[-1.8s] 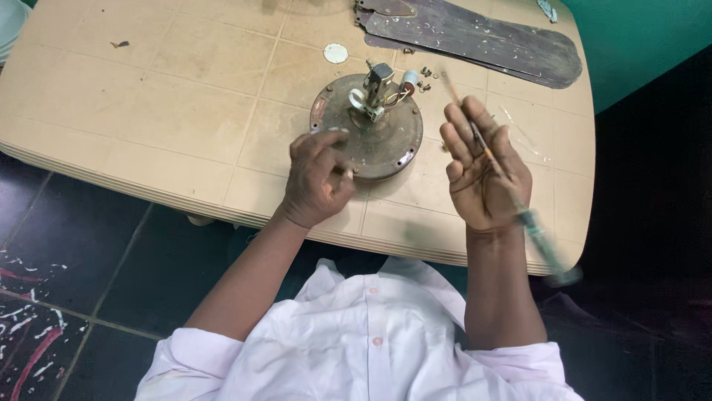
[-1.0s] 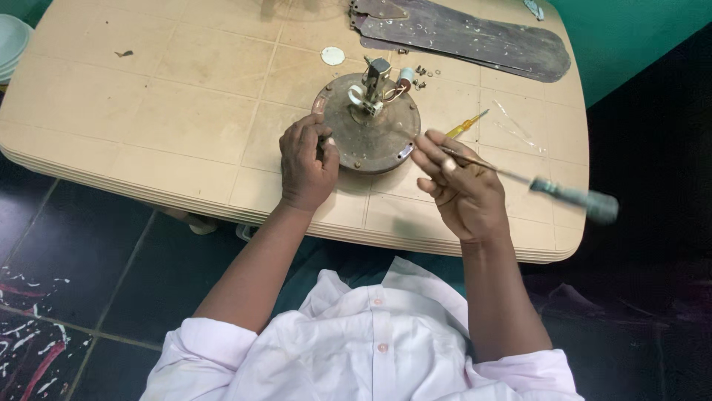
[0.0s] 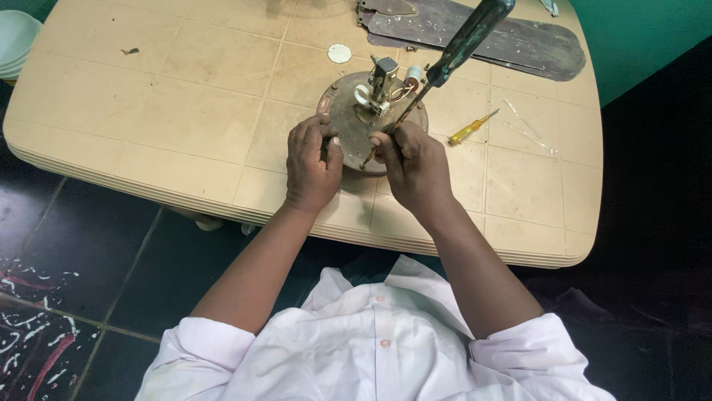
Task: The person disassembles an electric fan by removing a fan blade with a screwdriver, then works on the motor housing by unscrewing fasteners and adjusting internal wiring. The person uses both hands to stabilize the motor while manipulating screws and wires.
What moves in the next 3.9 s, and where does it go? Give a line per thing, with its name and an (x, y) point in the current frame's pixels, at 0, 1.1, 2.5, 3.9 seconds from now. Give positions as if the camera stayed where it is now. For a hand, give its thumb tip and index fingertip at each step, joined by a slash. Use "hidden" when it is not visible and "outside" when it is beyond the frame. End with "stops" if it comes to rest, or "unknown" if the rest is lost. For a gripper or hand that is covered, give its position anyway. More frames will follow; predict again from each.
long screwdriver with dark green handle: (434, 81) (421, 17) (430, 17) (392, 85)
left hand: (333, 143)/(331, 131) (460, 8)/(450, 4) (455, 34)/(443, 17) (448, 31)/(454, 3)
right hand: (373, 136)/(386, 147) (362, 143)/(354, 144) (364, 166)/(369, 162) (366, 170)/(368, 161)

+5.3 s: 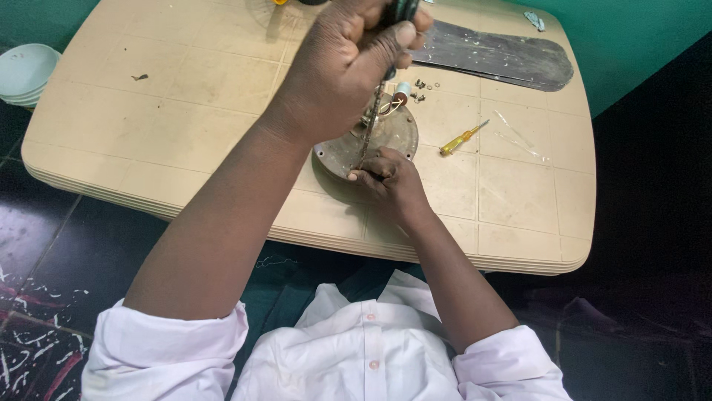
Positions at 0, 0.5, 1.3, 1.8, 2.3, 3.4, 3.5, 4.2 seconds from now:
long screwdriver with dark green handle: (380, 87) (382, 24) (367, 26) (385, 97) (433, 106) (520, 83) (512, 87) (442, 75)
round metal fan motor with wired capacitor: (366, 137) (367, 140) (364, 140) (366, 138) (362, 134) (363, 133) (364, 135) (387, 147)
left hand: (416, 30)/(430, 20) (404, 28)/outside (395, 30)/outside (345, 97)/(327, 77) (314, 126)/(320, 129) (320, 144)/(308, 135) (321, 143)/(308, 135) (331, 146)/(314, 122)
right hand: (353, 180)/(357, 173) (355, 176)/(358, 168) (360, 178)/(358, 166) (361, 179)/(361, 170) (354, 174)/(362, 170) (417, 153)/(414, 152) (414, 158)/(412, 156) (410, 162)/(405, 161)

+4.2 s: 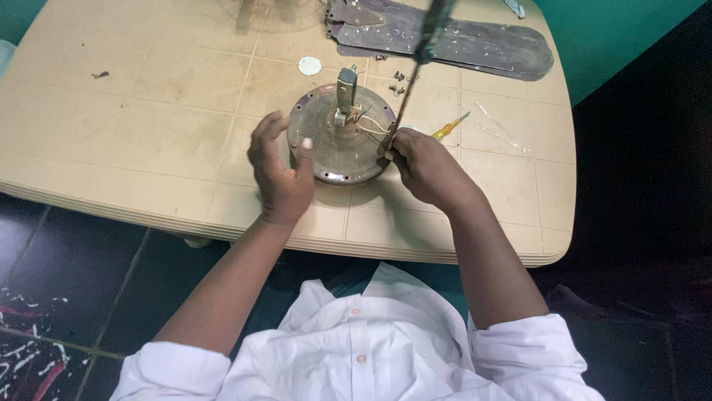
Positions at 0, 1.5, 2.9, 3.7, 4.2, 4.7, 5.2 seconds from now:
long screwdriver with dark green handle: (419, 61) (396, 91) (379, 71) (414, 24) (411, 33) (429, 29) (438, 30)
left hand: (308, 139)/(288, 115) (454, 2)/outside (434, 9)/outside (461, 19)/(442, 20) (464, 50)/(477, 15) (489, 54)/(468, 30) (490, 46)/(471, 2)

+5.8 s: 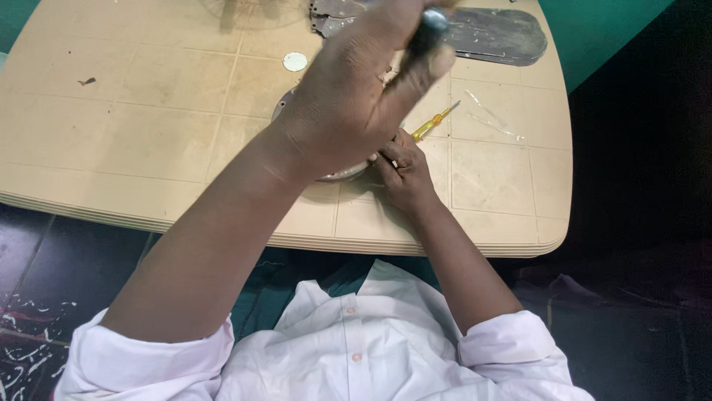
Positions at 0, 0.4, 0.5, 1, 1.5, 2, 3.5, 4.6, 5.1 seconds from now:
long screwdriver with dark green handle: (423, 42) (397, 46) (387, 76) (333, 99) (391, 109) (405, 92) (492, 43) (400, 84) (396, 95)
round metal fan motor with wired capacitor: (343, 172) (343, 172) (343, 172) (343, 172) (343, 172) (328, 131) (340, 149) stops
left hand: (433, 67)/(438, 23) (436, 68)/(393, 22) (411, 93)/(375, 57) (357, 108)/(348, 54) (398, 134)/(385, 85) (349, 124)/(310, 102) (370, 53)/(361, 29) outside outside
right hand: (369, 155)/(363, 148) (368, 155)/(364, 147) (368, 155)/(365, 147) (367, 154)/(364, 148) (372, 154)/(371, 144) (374, 156)/(376, 150) (381, 128)/(382, 131) (373, 133)/(378, 131) (374, 134)/(375, 132)

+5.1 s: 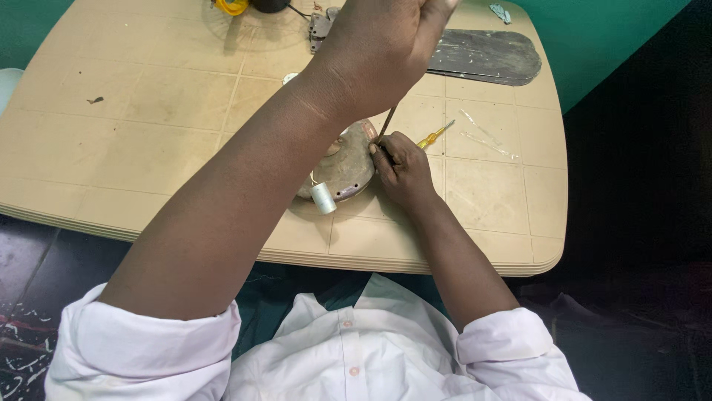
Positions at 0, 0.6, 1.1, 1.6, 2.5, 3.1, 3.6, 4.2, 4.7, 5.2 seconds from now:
long screwdriver with dark green handle: (393, 111) (385, 110) (384, 127) (389, 101) (384, 126) (388, 124) (379, 134) (389, 113) (384, 121) (435, 19)
left hand: (442, 2)/(436, 24) outside/(432, 14) (469, 12)/(448, 2) (452, 7)/(419, 1) (442, 20)/(437, 22) (453, 19)/(446, 10) (443, 20)/outside (469, 23)/(438, 5) (459, 24)/outside (457, 37)/(435, 2)

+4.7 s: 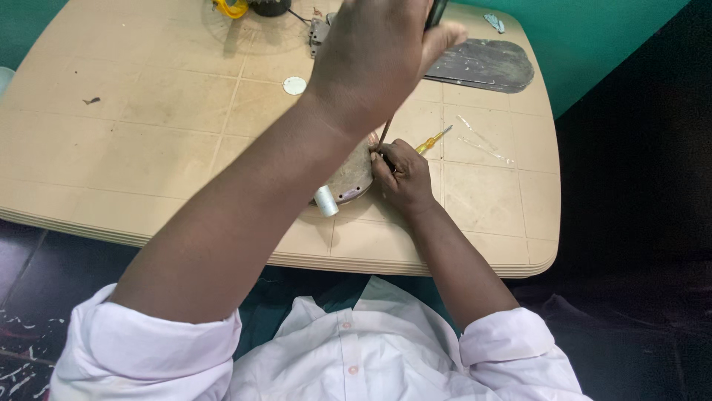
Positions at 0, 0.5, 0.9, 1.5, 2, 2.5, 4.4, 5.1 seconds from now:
long screwdriver with dark green handle: (388, 124) (443, 26) (439, 22) (431, 11) (389, 96) (453, 5) (364, 91) hidden
round metal fan motor with wired capacitor: (350, 173) (350, 173) (351, 170) (350, 170) (342, 163) (332, 167) (324, 158) (331, 171)
left hand: (470, 31)/outside (467, 44)/(446, 9) (468, 47)/(446, 11) (453, 18)/(432, 21) (436, 10)/outside (447, 9)/(450, 2) outside outside
right hand: (374, 157)/(373, 150) (373, 155)/(371, 148) (381, 147)/(379, 142) (378, 148)/(381, 149) (372, 149)/(377, 146) (359, 143)/(355, 139) (357, 141)/(354, 135) (357, 137)/(350, 128)

